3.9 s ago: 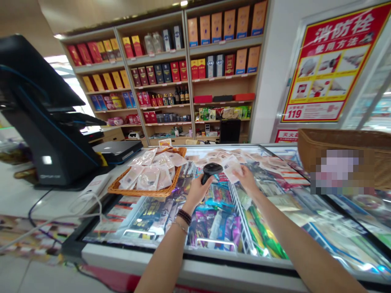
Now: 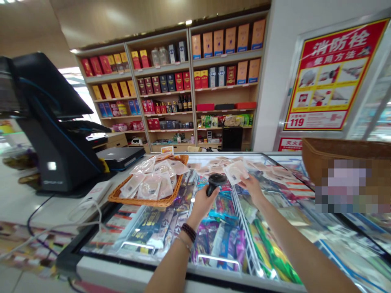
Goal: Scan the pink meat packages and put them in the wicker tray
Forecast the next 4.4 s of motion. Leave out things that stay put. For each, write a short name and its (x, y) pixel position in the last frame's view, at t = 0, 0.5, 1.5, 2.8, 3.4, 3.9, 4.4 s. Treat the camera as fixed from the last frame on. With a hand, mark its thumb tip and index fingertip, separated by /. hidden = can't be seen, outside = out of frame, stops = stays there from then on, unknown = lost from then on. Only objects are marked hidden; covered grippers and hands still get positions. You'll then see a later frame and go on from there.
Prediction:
black handheld barcode scanner: (216, 181) (218, 181) (173, 164) (179, 163) (207, 176) (207, 177) (210, 177)
pink meat package: (236, 172) (237, 170) (215, 161) hidden hidden hidden hidden
pink meat package: hidden hidden hidden hidden hidden (244, 181) (228, 183)
left hand: (220, 186)/(214, 194) (222, 187)/(216, 195) (176, 171)/(173, 177) (182, 168)/(178, 178) (210, 182)/(206, 189) (211, 183)/(206, 189) (213, 184)/(208, 190)
right hand: (236, 174)/(240, 174) (235, 175)/(241, 175) (215, 164)/(220, 162) (236, 156)/(235, 154) (258, 177)/(262, 174) (244, 178)/(250, 178) (230, 178)/(236, 180)

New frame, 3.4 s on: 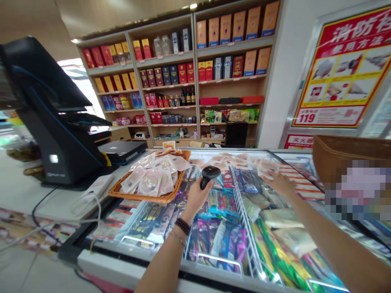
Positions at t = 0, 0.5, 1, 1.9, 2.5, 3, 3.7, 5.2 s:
black handheld barcode scanner: (210, 173) (210, 174) (212, 175) (216, 179) (145, 157) (128, 169) (214, 168) (223, 180)
pink meat package: hidden (248, 179) (232, 181) (230, 170) (183, 147) (166, 158) hidden hidden
pink meat package: hidden hidden hidden hidden hidden hidden (235, 173) (242, 169)
left hand: (213, 180)/(208, 186) (213, 181)/(209, 187) (216, 183)/(210, 189) (219, 187)/(212, 193) (149, 162)/(146, 173) (133, 174)/(131, 185) (218, 174)/(212, 182) (227, 187)/(220, 193)
right hand: (263, 175)/(268, 173) (248, 177)/(254, 176) (233, 176)/(240, 178) (236, 171)/(243, 176) (187, 147)/(195, 147) (172, 151)/(175, 149) (243, 175)/(246, 175) (243, 171)/(251, 176)

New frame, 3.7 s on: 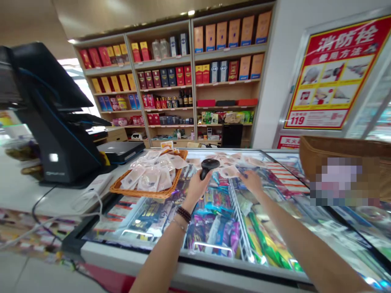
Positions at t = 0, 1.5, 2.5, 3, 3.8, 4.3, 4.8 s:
black handheld barcode scanner: (209, 165) (217, 176) (156, 159) (156, 168) (202, 166) (206, 171) (203, 171)
pink meat package: (229, 171) (235, 167) (177, 141) (175, 159) hidden hidden hidden
pink meat package: hidden hidden hidden hidden hidden (217, 167) (221, 178)
left hand: (213, 170)/(207, 178) (221, 182)/(215, 189) (159, 166)/(156, 173) (157, 175)/(157, 178) (206, 171)/(202, 179) (208, 178)/(205, 182) (206, 177)/(203, 182)
right hand: (236, 173)/(240, 173) (236, 169)/(243, 173) (179, 143)/(183, 144) (180, 149)/(180, 153) (226, 167)/(225, 159) (219, 172)/(216, 170) (224, 183)/(228, 176)

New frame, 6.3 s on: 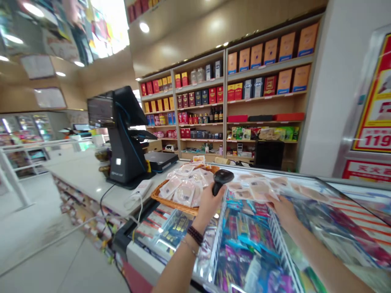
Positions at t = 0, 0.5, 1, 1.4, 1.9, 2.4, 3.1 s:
black handheld barcode scanner: (222, 177) (203, 176) (183, 174) (227, 179) (236, 191) (241, 194) (248, 198)
pink meat package: (263, 192) (202, 160) (203, 175) hidden hidden hidden hidden
right hand: (262, 192)/(269, 195) (207, 161)/(211, 161) (228, 169)/(230, 170) (266, 186)/(264, 181) (269, 198)/(265, 193) (271, 206)/(272, 202) (268, 197)/(272, 200)

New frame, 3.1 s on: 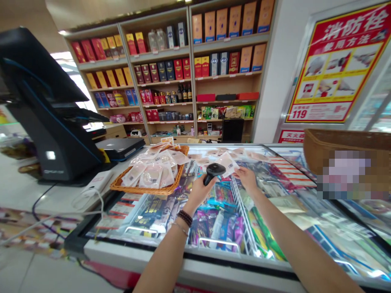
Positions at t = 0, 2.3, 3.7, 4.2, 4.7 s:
black handheld barcode scanner: (214, 170) (125, 167) (202, 167) (205, 168) (206, 167)
pink meat package: (227, 164) (168, 153) hidden hidden hidden
pink meat package: hidden hidden (218, 173) (222, 172) (226, 166)
left hand: (217, 177)/(211, 184) (130, 173)/(129, 182) (206, 172)/(202, 178) (209, 174)/(204, 181) (209, 173)/(204, 181)
right hand: (230, 166)/(233, 168) (172, 153)/(171, 153) (222, 173)/(223, 172) (222, 178)/(225, 167) (227, 167)/(235, 169)

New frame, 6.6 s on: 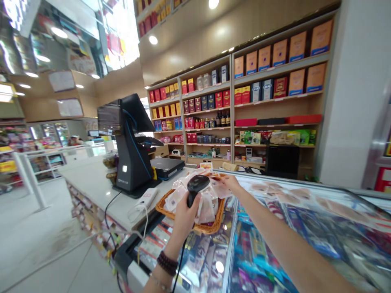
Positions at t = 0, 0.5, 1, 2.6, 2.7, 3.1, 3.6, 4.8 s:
black handheld barcode scanner: (197, 185) (201, 186) (256, 202) (273, 218) (254, 206) (203, 179) (187, 185) (270, 217)
pink meat package: hidden (243, 194) (286, 221) (287, 217) (284, 216) (255, 182) hidden hidden
left hand: (200, 193)/(195, 202) (204, 195)/(200, 204) (261, 213)/(254, 220) (281, 230)/(268, 237) (261, 216)/(251, 223) (207, 187)/(201, 198) (191, 194)/(186, 202) (273, 229)/(266, 235)
right hand: (217, 177)/(219, 179) (243, 193)/(241, 188) (284, 225)/(286, 207) (297, 222)/(295, 222) (295, 219)/(297, 218) (252, 178)/(256, 180) (236, 175)/(234, 175) unknown

